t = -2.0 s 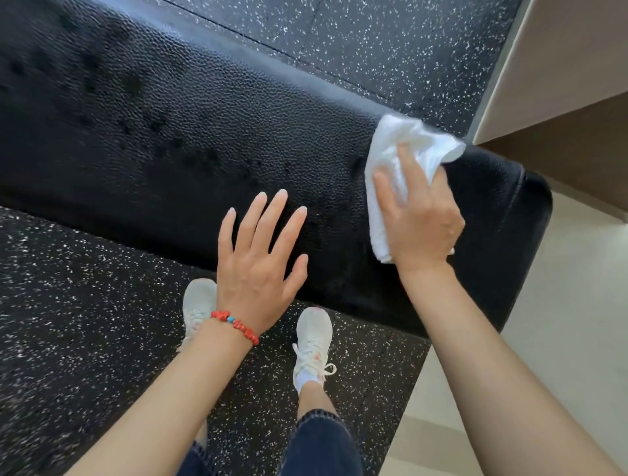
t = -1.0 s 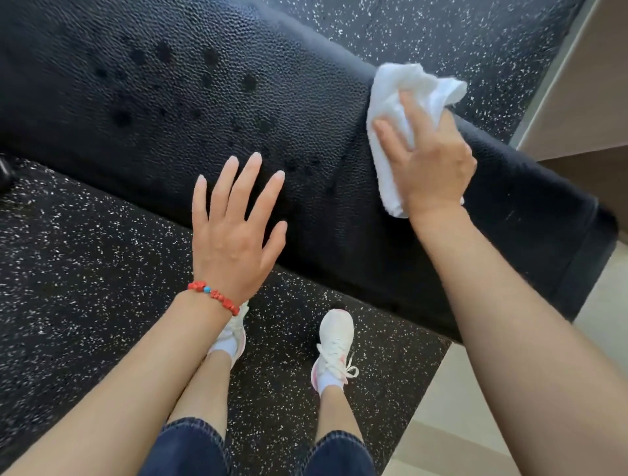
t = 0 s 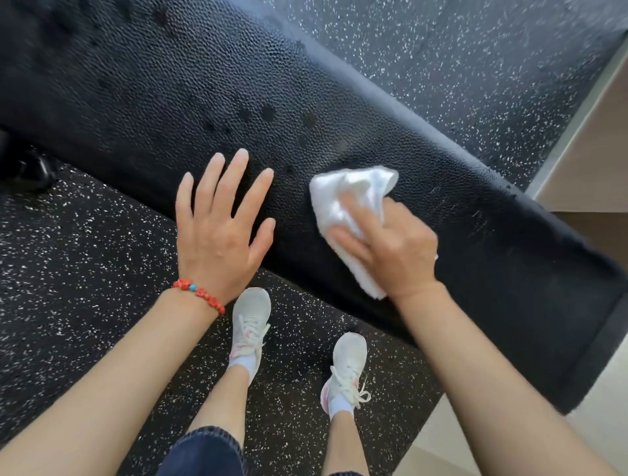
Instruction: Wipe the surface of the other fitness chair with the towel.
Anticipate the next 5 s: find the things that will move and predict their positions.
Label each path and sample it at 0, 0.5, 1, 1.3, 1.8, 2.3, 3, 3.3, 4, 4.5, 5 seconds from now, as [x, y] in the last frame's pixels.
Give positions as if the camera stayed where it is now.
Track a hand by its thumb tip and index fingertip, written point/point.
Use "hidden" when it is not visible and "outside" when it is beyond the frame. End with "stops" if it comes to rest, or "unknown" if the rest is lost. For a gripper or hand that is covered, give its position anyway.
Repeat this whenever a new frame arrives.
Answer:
white towel: [350, 218] [315, 230] [390, 133] [416, 156] [377, 122] [274, 45] [259, 113] [325, 176] [270, 180] [199, 150] [98, 41]
left hand: [266, 209]/[261, 167] [238, 191]/[229, 149] [237, 194]/[228, 150] [238, 196]/[229, 150] [234, 191]/[225, 144] [140, 135]/[119, 89] [95, 135]/[96, 88] [96, 134]/[98, 85] [98, 132]/[98, 86] outside outside
right hand: [339, 211]/[358, 187] [295, 223]/[315, 205] [369, 121]/[395, 98] [409, 129]/[434, 118] [354, 109]/[379, 91] [248, 34]/[274, 8] [241, 100]/[269, 95] [315, 151]/[343, 150] [252, 159]/[277, 159] [186, 130]/[224, 133] [78, 20]/[114, 17]

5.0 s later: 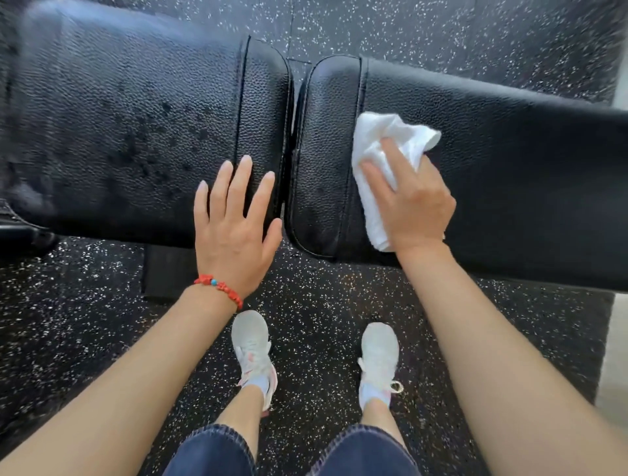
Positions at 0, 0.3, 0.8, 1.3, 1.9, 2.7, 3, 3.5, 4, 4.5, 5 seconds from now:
white towel: [385, 169] [420, 115] [339, 116] [321, 178] [212, 164] [115, 75] [89, 128] [41, 168] [161, 187] [148, 185] [205, 71]
left hand: [272, 213]/[263, 173] [271, 213]/[262, 174] [237, 197]/[221, 162] [195, 211]/[175, 177] [134, 201]/[107, 175] [64, 207]/[31, 178] [62, 210]/[36, 179] [25, 235]/[3, 203] [44, 224]/[22, 188] [86, 218]/[63, 177] [90, 217]/[65, 177]
right hand: [372, 161]/[388, 147] [399, 102]/[419, 78] [320, 108]/[333, 92] [313, 162]/[320, 148] [195, 163]/[199, 145] [82, 81]/[96, 50] [64, 135]/[76, 109] [21, 172]/[28, 142] [142, 179]/[161, 162] [128, 175]/[150, 158] [173, 60]/[193, 26]

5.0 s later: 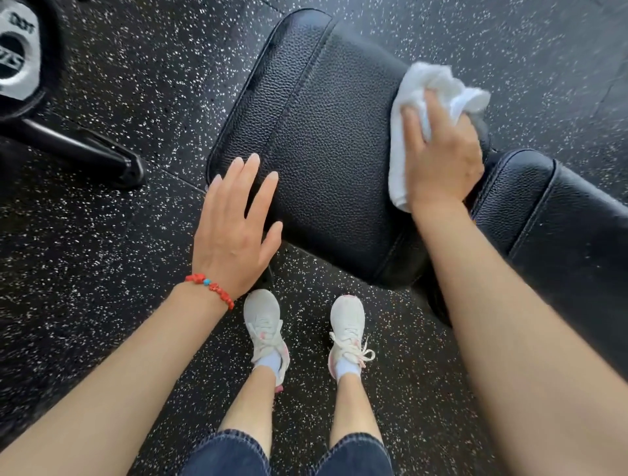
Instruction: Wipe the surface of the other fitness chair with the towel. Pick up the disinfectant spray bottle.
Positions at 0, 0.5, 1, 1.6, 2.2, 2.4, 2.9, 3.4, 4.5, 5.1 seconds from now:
white towel: [426, 126] [375, 256] [426, 350] hidden hidden hidden hidden hidden hidden hidden
left hand: [275, 214]/[267, 171] [261, 243]/[252, 195] [116, 372]/[100, 266] unknown
right hand: [409, 109]/[433, 84] [356, 253]/[371, 235] [398, 336]/[435, 264] unknown

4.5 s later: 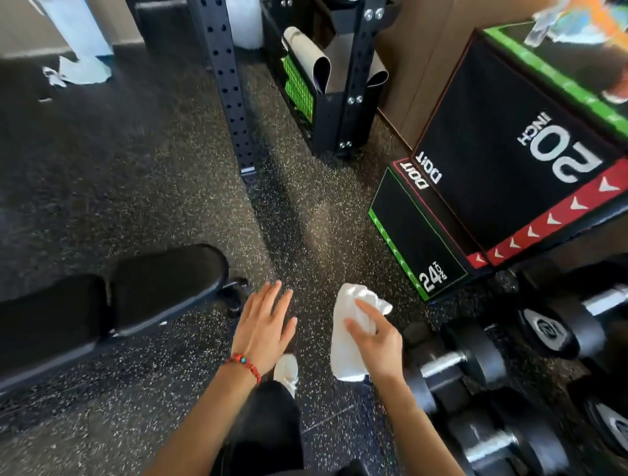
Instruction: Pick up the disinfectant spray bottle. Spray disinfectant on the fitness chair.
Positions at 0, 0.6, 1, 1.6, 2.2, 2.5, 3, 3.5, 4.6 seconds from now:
white towel: [353, 330] [371, 176] [404, 116] [457, 67] [529, 39] [552, 37] [553, 39] [519, 67] [318, 188]
small clear spray bottle: [546, 24] [546, 24] [546, 24] [546, 24] [546, 24] [546, 24] [550, 21] [529, 41] [376, 182]
left hand: [290, 322]/[284, 294] [329, 171]/[324, 155] [367, 114]/[363, 101] [424, 65]/[431, 54] [508, 28]/[514, 19] outside [562, 10]/[561, 6] [553, 23]/[545, 30] [393, 178]/[371, 186]
right hand: [347, 318]/[355, 300] [366, 169]/[372, 159] [400, 110]/[405, 103] [457, 64]/[469, 56] [532, 39]/[548, 25] [553, 37]/[571, 23] [554, 40]/[573, 25] [524, 70]/[544, 60] [323, 197]/[316, 202]

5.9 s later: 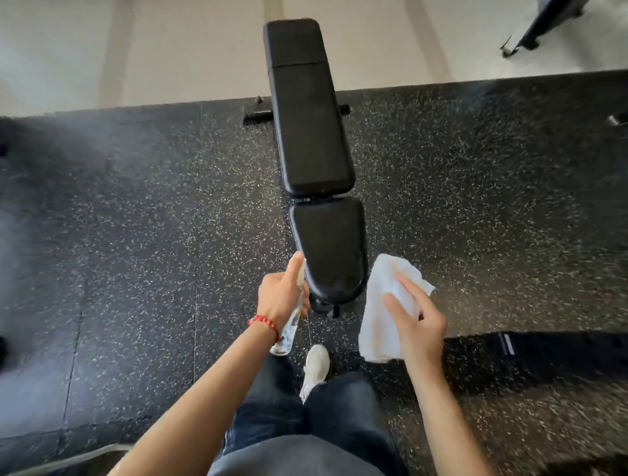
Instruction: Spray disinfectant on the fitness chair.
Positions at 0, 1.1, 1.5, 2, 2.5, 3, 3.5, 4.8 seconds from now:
white towel: [390, 306] [328, 210] [318, 159] [337, 112] [320, 71] [283, 16] outside outside
small clear spray bottle: [289, 314] [254, 225] [250, 175] [264, 134] [261, 81] [238, 33] [240, 5] outside
left hand: [299, 253]/[309, 294] [278, 180]/[271, 215] [264, 126]/[265, 169] [278, 96]/[279, 124] [274, 47]/[276, 70] outside/[253, 26] outside outside
right hand: [384, 295]/[395, 276] [329, 206]/[340, 190] [319, 154]/[328, 138] [337, 108]/[346, 95] [319, 69]/[328, 54] [285, 18]/outside outside outside

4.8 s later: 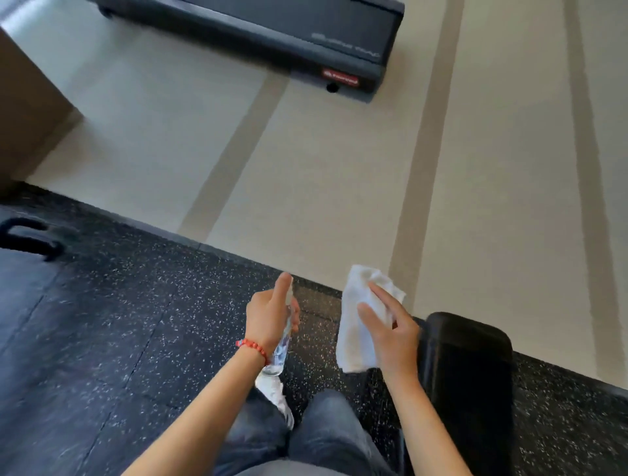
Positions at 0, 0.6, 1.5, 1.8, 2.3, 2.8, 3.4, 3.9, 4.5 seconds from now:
white towel: [365, 316] [148, 213] outside outside outside outside outside outside outside
small clear spray bottle: [281, 332] [86, 274] outside outside outside outside outside outside outside
left hand: [287, 270]/[299, 313] [52, 230]/[93, 249] outside outside outside outside outside outside outside
right hand: [357, 304]/[369, 287] [142, 212]/[129, 190] outside outside outside outside outside outside outside

